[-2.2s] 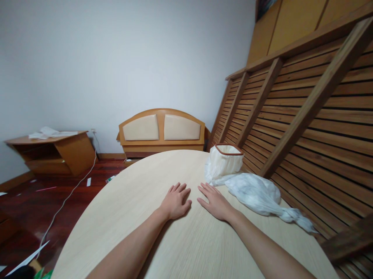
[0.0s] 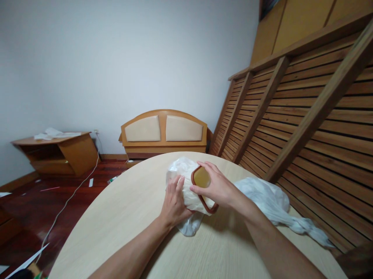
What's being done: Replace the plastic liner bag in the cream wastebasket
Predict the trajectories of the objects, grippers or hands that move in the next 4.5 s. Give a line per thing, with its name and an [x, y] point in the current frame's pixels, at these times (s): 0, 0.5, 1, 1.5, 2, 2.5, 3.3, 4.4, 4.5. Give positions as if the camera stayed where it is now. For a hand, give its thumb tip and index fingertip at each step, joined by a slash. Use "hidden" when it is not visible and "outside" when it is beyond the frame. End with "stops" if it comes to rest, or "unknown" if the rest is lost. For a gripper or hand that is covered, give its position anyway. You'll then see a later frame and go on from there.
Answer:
cream wastebasket: [190, 188] [186, 182] [180, 178] [182, 179] [181, 187] stops
brown wastebasket rim ring: [205, 188] [213, 175] [213, 236] [215, 246] [219, 246] stops
white plastic bag: [185, 194] [186, 196] [184, 189] [185, 192] [184, 179] [188, 172] [190, 165] [187, 177] [188, 174]
left hand: [197, 205]/[184, 178] [190, 197]/[171, 172] [184, 189]/[167, 171] [187, 192]/[163, 170] [189, 195]/[183, 183] [170, 178]/[167, 181] [165, 162]/[165, 162] [165, 166]/[167, 156] [161, 164]/[163, 151]
right hand: [191, 186]/[197, 162] [203, 168]/[208, 148] [194, 236]/[201, 209] [191, 223]/[196, 205] [196, 183]/[195, 185] [205, 166]/[203, 167] [222, 164]/[214, 161] [214, 169]/[208, 159] [219, 164]/[214, 153]

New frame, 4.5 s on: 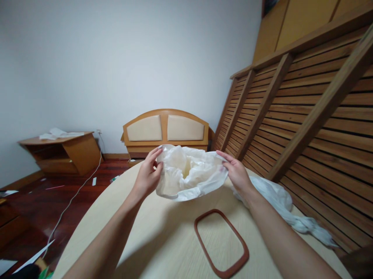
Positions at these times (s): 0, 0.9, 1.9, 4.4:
white plastic bag: [190, 173] [200, 158] [194, 177] [129, 199]
left hand: [163, 162]/[165, 150] [144, 155]/[143, 155] [177, 183]/[164, 197] [178, 173]/[173, 162]
right hand: [221, 163]/[215, 152] [257, 149]/[254, 144] [210, 170]/[211, 167] unknown

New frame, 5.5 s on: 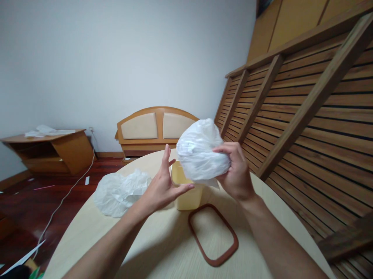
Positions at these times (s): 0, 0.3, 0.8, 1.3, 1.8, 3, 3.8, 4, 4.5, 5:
white plastic bag with twisted end: [202, 151] [192, 160] [191, 170] [192, 172] [191, 170] [187, 174] [187, 179] stops
left hand: [191, 183]/[167, 145] [187, 181]/[178, 152] [186, 174]/[184, 166] [187, 176]/[187, 173] [191, 181]/[188, 168] [182, 172]/[180, 173] [178, 166]/[177, 168] [178, 170]/[182, 168] [179, 168]/[179, 172] [176, 167]/[179, 169]
right hand: [211, 161]/[212, 150] [200, 179]/[200, 146] [204, 162]/[202, 146] [198, 165]/[196, 151] [191, 182]/[188, 155] [190, 176]/[186, 172] [193, 176]/[193, 177] [199, 171]/[200, 171] [195, 168]/[195, 169] [199, 166]/[200, 167]

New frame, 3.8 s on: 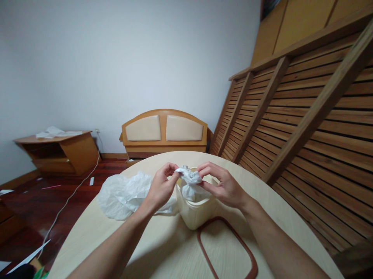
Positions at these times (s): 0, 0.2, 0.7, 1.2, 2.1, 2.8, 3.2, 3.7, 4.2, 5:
white plastic bag with twisted end: [191, 184] [195, 185] [195, 184] [193, 184] [194, 180] [193, 173] [197, 172] [197, 169] [196, 168] [218, 218]
left hand: [182, 171]/[181, 173] [182, 175]/[186, 173] [183, 172]/[183, 177] [180, 172]/[183, 174] [186, 172]/[181, 170] [185, 171]/[173, 146] [191, 176]/[184, 158] [176, 166]/[167, 160] [142, 152]/[149, 165] [220, 222]/[205, 201]
right hand: [197, 182]/[197, 182] [203, 176]/[204, 176] [199, 173]/[199, 173] [203, 170]/[204, 172] [195, 173]/[200, 175] [207, 164]/[207, 168] [199, 176]/[195, 163] [214, 159]/[210, 151] [235, 152]/[232, 146] [226, 154]/[226, 158]

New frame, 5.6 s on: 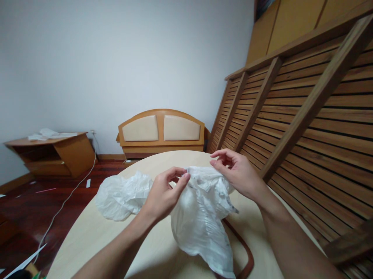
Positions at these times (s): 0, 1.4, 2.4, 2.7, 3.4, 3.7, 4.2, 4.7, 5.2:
white plastic bag with twisted end: [202, 215] [193, 194] [198, 203] [195, 204] [192, 205] [193, 199] [190, 210] [187, 212] [188, 206]
left hand: [191, 174]/[190, 177] [170, 166]/[172, 168] [181, 232]/[178, 233] unknown
right hand: [210, 159]/[210, 159] [210, 168]/[208, 173] [218, 208]/[207, 191] [214, 226]/[218, 229] [218, 188]/[217, 190] [225, 195]/[223, 195] [206, 178]/[204, 171] [205, 184]/[216, 200] [219, 182]/[225, 186]

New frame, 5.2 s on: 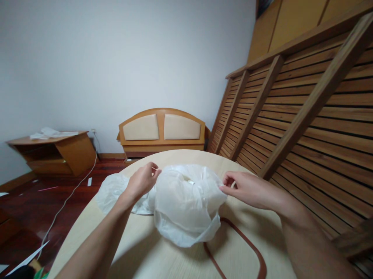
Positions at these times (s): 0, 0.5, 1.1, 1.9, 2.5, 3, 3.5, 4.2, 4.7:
cream wastebasket: [192, 203] [192, 203] [192, 203] [192, 203] [197, 188] [195, 183] [198, 184] [208, 209] [208, 209]
brown wastebasket rim ring: [234, 251] [234, 251] [234, 251] [234, 251] [234, 251] [234, 251] [241, 254] [226, 180] [214, 181]
white plastic bag with twisted end: [188, 204] [190, 208] [192, 208] [196, 210] [197, 205] [197, 191] [201, 192] [210, 228] [210, 228]
left hand: [161, 165]/[159, 168] [176, 168]/[174, 164] [182, 176]/[179, 165] [194, 186]/[176, 159] [195, 202]/[179, 167] [194, 202]/[172, 174] [198, 193]/[174, 168] [192, 225]/[182, 170] [193, 192]/[197, 193]
right hand: [219, 181]/[224, 185] [211, 171]/[207, 171] [204, 168]/[198, 167] [211, 166]/[206, 154] [203, 199]/[209, 159] [210, 204]/[206, 184] [235, 228]/[234, 226] [211, 155]/[205, 153] [197, 164]/[194, 162]

